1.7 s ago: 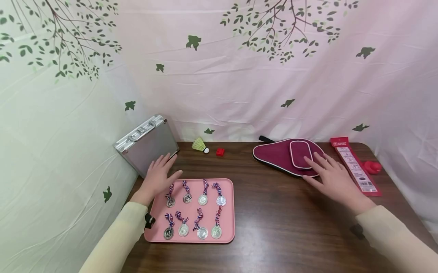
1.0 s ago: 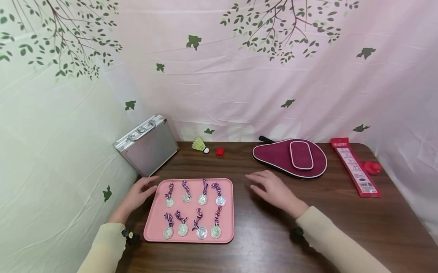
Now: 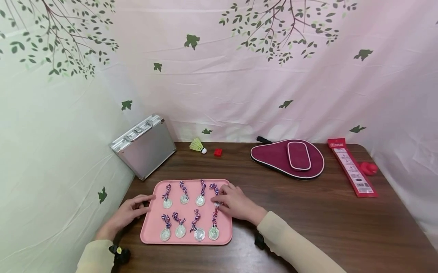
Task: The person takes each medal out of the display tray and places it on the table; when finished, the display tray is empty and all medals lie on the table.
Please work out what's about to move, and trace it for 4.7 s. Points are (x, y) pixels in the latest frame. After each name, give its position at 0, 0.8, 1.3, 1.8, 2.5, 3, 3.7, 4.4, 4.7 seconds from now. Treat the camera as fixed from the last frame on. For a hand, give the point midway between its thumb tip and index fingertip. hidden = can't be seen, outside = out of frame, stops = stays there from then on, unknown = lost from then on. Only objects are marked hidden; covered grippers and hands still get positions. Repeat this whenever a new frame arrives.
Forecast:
silver medal with striped ribbon: (218, 202) (219, 201) (226, 195) (249, 191) stops
silver medal with striped ribbon: (214, 233) (214, 233) (214, 233) (214, 233) (214, 233) (214, 233) (215, 234) (218, 230) (230, 220)
right hand: (217, 206) (217, 205) (226, 197) (250, 193) (240, 200) (213, 236) (215, 239) (220, 234) (232, 222)

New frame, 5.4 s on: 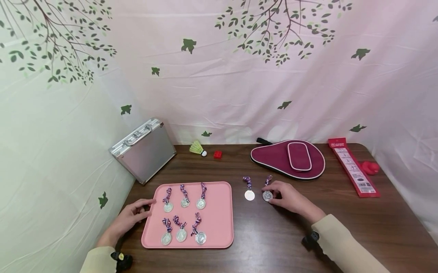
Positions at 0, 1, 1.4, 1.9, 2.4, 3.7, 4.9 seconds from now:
silver medal with striped ribbon: (201, 203) (201, 203) (201, 203) (200, 204) (201, 204) (261, 197) (284, 198)
right hand: (270, 197) (224, 196) (201, 204) (200, 208) (200, 208) (264, 199) (286, 199)

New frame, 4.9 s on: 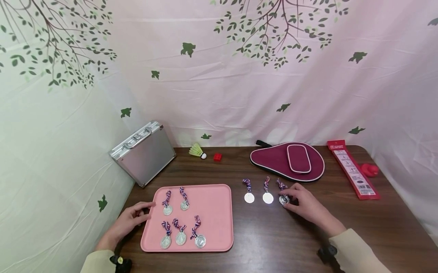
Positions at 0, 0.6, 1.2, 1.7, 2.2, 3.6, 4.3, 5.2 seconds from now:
silver medal with striped ribbon: (200, 240) (200, 240) (200, 240) (199, 243) (198, 244) (232, 223) (296, 201) (303, 203)
right hand: (286, 201) (235, 217) (198, 249) (197, 248) (198, 249) (232, 226) (298, 204) (298, 201)

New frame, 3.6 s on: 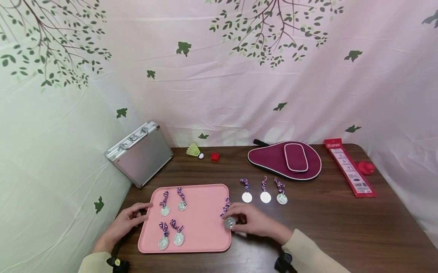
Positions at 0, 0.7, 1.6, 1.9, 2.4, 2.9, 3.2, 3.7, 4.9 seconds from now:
silver medal with striped ribbon: (230, 223) (293, 200) (300, 203) stops
silver medal with striped ribbon: (182, 206) (182, 206) (182, 206) (182, 206) (182, 206) (182, 206) (181, 207) (182, 208) (205, 214)
right hand: (230, 226) (295, 203) (295, 200) (264, 199) (212, 211) (181, 212) (179, 212) (181, 212) (204, 215)

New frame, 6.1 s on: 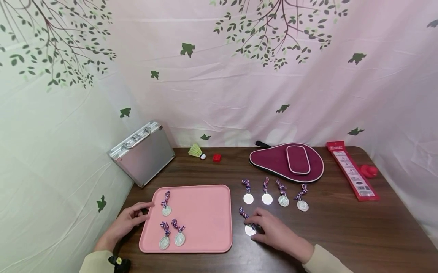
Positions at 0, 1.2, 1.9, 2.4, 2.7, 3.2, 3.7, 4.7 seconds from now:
silver medal with striped ribbon: (179, 239) (179, 239) (178, 240) (179, 241) (181, 242) (197, 238) (235, 226) (272, 225)
right hand: (251, 232) (186, 238) (178, 243) (179, 243) (181, 243) (196, 239) (237, 227) (273, 228)

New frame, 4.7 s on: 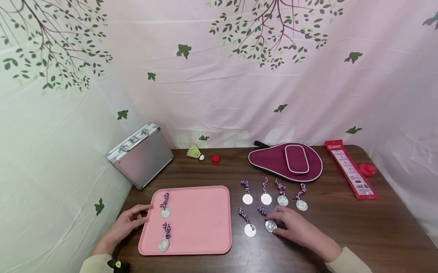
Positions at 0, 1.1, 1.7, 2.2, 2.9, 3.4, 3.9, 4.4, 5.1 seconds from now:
silver medal with striped ribbon: (164, 245) (164, 245) (164, 245) (164, 244) (167, 245) (172, 242) (208, 228) (259, 219) (285, 225)
right hand: (272, 228) (208, 228) (171, 240) (166, 244) (168, 245) (174, 241) (209, 227) (262, 217) (289, 224)

